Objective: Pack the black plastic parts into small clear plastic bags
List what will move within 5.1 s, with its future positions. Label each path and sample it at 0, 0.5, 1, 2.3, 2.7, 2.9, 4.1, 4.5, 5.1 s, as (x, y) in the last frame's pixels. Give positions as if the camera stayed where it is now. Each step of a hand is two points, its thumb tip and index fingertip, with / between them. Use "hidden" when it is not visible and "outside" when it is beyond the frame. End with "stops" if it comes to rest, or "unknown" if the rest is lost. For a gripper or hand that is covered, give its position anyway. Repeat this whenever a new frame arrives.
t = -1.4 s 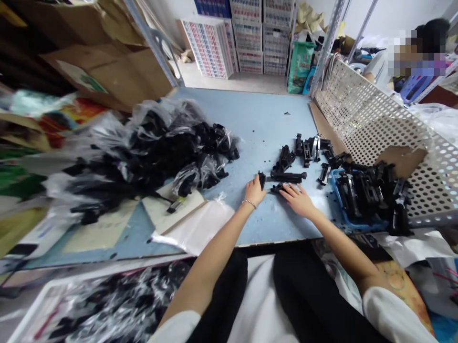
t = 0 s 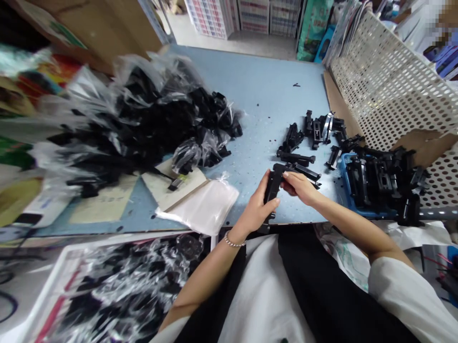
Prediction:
pair of black plastic parts: (272, 191) (260, 180) (250, 180) (271, 176) stops
pair of black plastic parts: (306, 175) (306, 175) (306, 175) (263, 173) (247, 187) (257, 191) (264, 178) stops
pair of black plastic parts: (296, 157) (296, 157) (296, 157) (296, 157) (292, 157) (295, 156) (273, 186) (260, 181) (252, 194)
left hand: (279, 196)/(268, 170) (267, 181)/(262, 165) (262, 184)/(251, 164) (266, 172)/(259, 158) (246, 182)/(247, 178) (257, 185)/(251, 175) (280, 178)/(278, 170) (261, 172)/(264, 175) (245, 190)/(242, 181)
right hand: (283, 172)/(283, 186) (274, 164)/(277, 180) (263, 197)/(268, 211) (268, 199)/(275, 198) (294, 163)/(291, 160) (304, 159)/(302, 157) (279, 165)/(284, 178) (265, 201)/(272, 207) (292, 131)/(297, 132)

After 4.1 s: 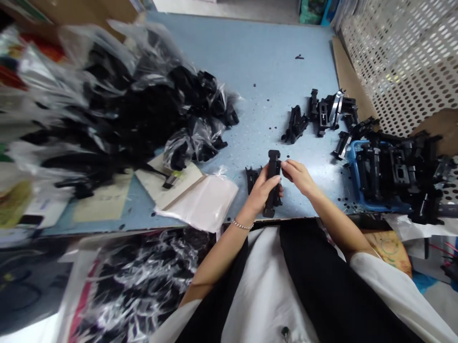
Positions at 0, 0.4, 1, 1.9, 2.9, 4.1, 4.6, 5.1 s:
pair of black plastic parts: (265, 184) (265, 184) (265, 184) (265, 184) (265, 184) (265, 184) (265, 184) (299, 176)
pair of black plastic parts: (273, 183) (257, 178) (251, 189) hidden hidden hidden hidden (276, 181)
pair of black plastic parts: (295, 124) (295, 124) (294, 119) (260, 171) (249, 177) hidden hidden (263, 183)
pair of black plastic parts: hidden hidden hidden (292, 128) (292, 128) (260, 167) (255, 168) (240, 182)
left hand: (280, 175)/(278, 165) (258, 169)/(262, 171) (243, 185)/(240, 175) (269, 173)/(253, 151) (248, 168)/(239, 151) (258, 153)/(255, 143) (259, 158)/(249, 146) (244, 173)/(241, 165)
right hand: (278, 159)/(285, 173) (264, 200)/(272, 205) (293, 117)/(299, 118) (270, 151)/(271, 165) (267, 181)/(273, 191) (277, 164)/(276, 155) (267, 158)/(272, 172) (286, 176)/(286, 174)

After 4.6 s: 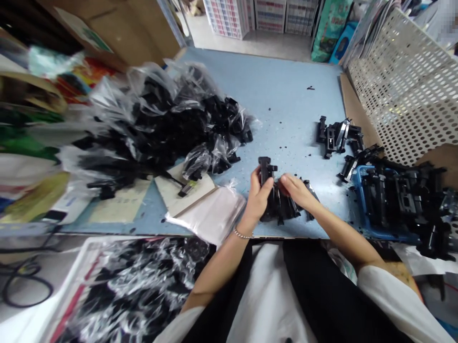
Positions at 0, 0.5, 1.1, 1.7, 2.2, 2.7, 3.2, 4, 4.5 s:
pair of black plastic parts: (310, 198) (307, 198) (319, 194) stops
pair of black plastic parts: hidden (273, 201) (273, 201) (273, 201) (273, 201) (273, 201) (273, 201) (275, 196) (231, 227)
pair of black plastic parts: (266, 187) (249, 198) (270, 199) (245, 201) (234, 205) (219, 210) (197, 150) (202, 157) (202, 157)
small clear plastic bag: hidden hidden hidden (221, 213) (214, 217) (217, 207) (192, 143) (200, 155) (200, 155)
left hand: (272, 179)/(263, 166) (255, 189)/(252, 182) (265, 191)/(263, 181) (215, 207)/(214, 212) (203, 211)/(210, 203) (216, 234)/(226, 217) (204, 173)/(206, 167) (223, 217)/(224, 221) (205, 214)/(213, 211)
right hand: (279, 179)/(282, 192) (294, 196)/(294, 194) (277, 224)/(279, 201) (249, 220)/(249, 215) (241, 214)/(235, 220) (229, 214)/(229, 225) (218, 198)/(214, 183) (283, 203)/(283, 199) (239, 237)/(242, 233)

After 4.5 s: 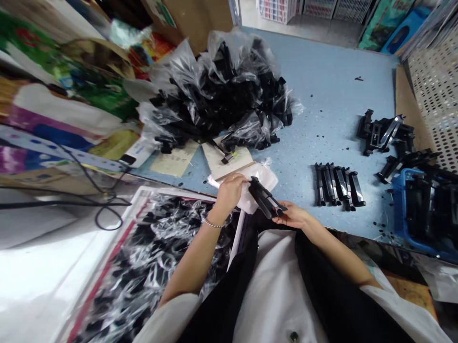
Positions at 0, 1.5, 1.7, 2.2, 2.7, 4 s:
pair of black plastic parts: (339, 184) (339, 184) (339, 184) (339, 184) (339, 184) (265, 198)
pair of black plastic parts: (325, 184) (322, 184) (304, 182) (270, 192) (260, 138) (245, 127)
pair of black plastic parts: (266, 199) (246, 130) (246, 130) (246, 130) hidden hidden
small clear plastic bag: (256, 187) (246, 128) (246, 128) (246, 128) hidden hidden
small clear plastic bag: hidden (255, 184) (255, 186) (258, 183) (257, 132) (245, 125)
left hand: (243, 183)/(249, 182) (253, 193)/(254, 196) (251, 183)/(247, 188) (246, 192)/(258, 178) (262, 169)/(266, 165) (243, 184)/(249, 181)
right hand: (272, 209)/(273, 208) (326, 192)/(328, 191) (307, 192)/(306, 190) (268, 197)/(263, 203) (277, 186)/(273, 174) (271, 206)/(269, 206)

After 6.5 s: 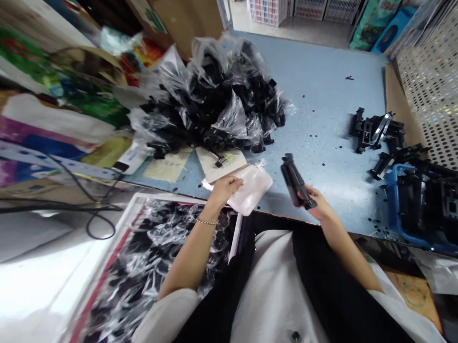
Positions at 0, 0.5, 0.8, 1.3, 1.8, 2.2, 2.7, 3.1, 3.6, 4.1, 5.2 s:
pair of black plastic parts: (296, 182) (264, 192) (269, 189) (285, 180) (270, 154) (198, 96) hidden hidden hidden hidden hidden
small clear plastic bag: (248, 188) (250, 185) (267, 179) (279, 170) (271, 149) (202, 94) hidden hidden hidden hidden hidden
bunch of bagged black parts: hidden hidden hidden hidden hidden (233, 118) (234, 125) (239, 140) (238, 139) (239, 133) (235, 134)
left hand: (243, 180)/(241, 186) (242, 192)/(254, 180) (254, 198)/(265, 189) (286, 209)/(288, 183) (272, 192)/(278, 182) (200, 132)/(214, 132) (210, 151)/(218, 140) (219, 150)/(219, 139) (261, 190)/(256, 164) (247, 168)/(250, 160) (290, 145)/(293, 131)
right hand: (296, 193)/(295, 193) (264, 197)/(257, 199) (272, 193)/(277, 181) (286, 189)/(291, 192) (282, 189)/(274, 185) (288, 191)/(283, 182) (288, 191)/(285, 189) (294, 192)/(290, 190) (267, 193)/(261, 171) (253, 170)/(248, 151) (342, 147)/(343, 139)

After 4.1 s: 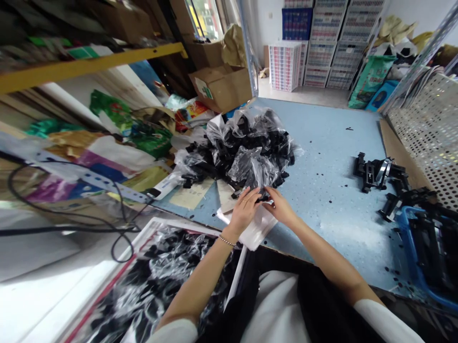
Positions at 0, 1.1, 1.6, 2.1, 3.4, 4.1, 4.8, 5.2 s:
pair of black plastic parts: hidden hidden hidden (312, 190) (325, 206) (316, 233) (317, 230) (307, 209)
bunch of black plastic parts: (374, 172) (374, 172) (371, 175) (335, 184) stops
left hand: (260, 202)/(262, 195) (298, 183)/(301, 171) (346, 185)/(345, 168) (334, 180)/(331, 168) (331, 217)/(325, 197) (327, 251)/(317, 221) (327, 232)/(319, 212) (313, 199)/(312, 207)
right hand: (264, 204)/(261, 187) (347, 186)/(347, 179) (377, 165)/(387, 166) (339, 188)/(336, 179) (349, 204)/(345, 192) (317, 217)/(320, 202) (329, 213)/(328, 224) (309, 236)/(312, 235)

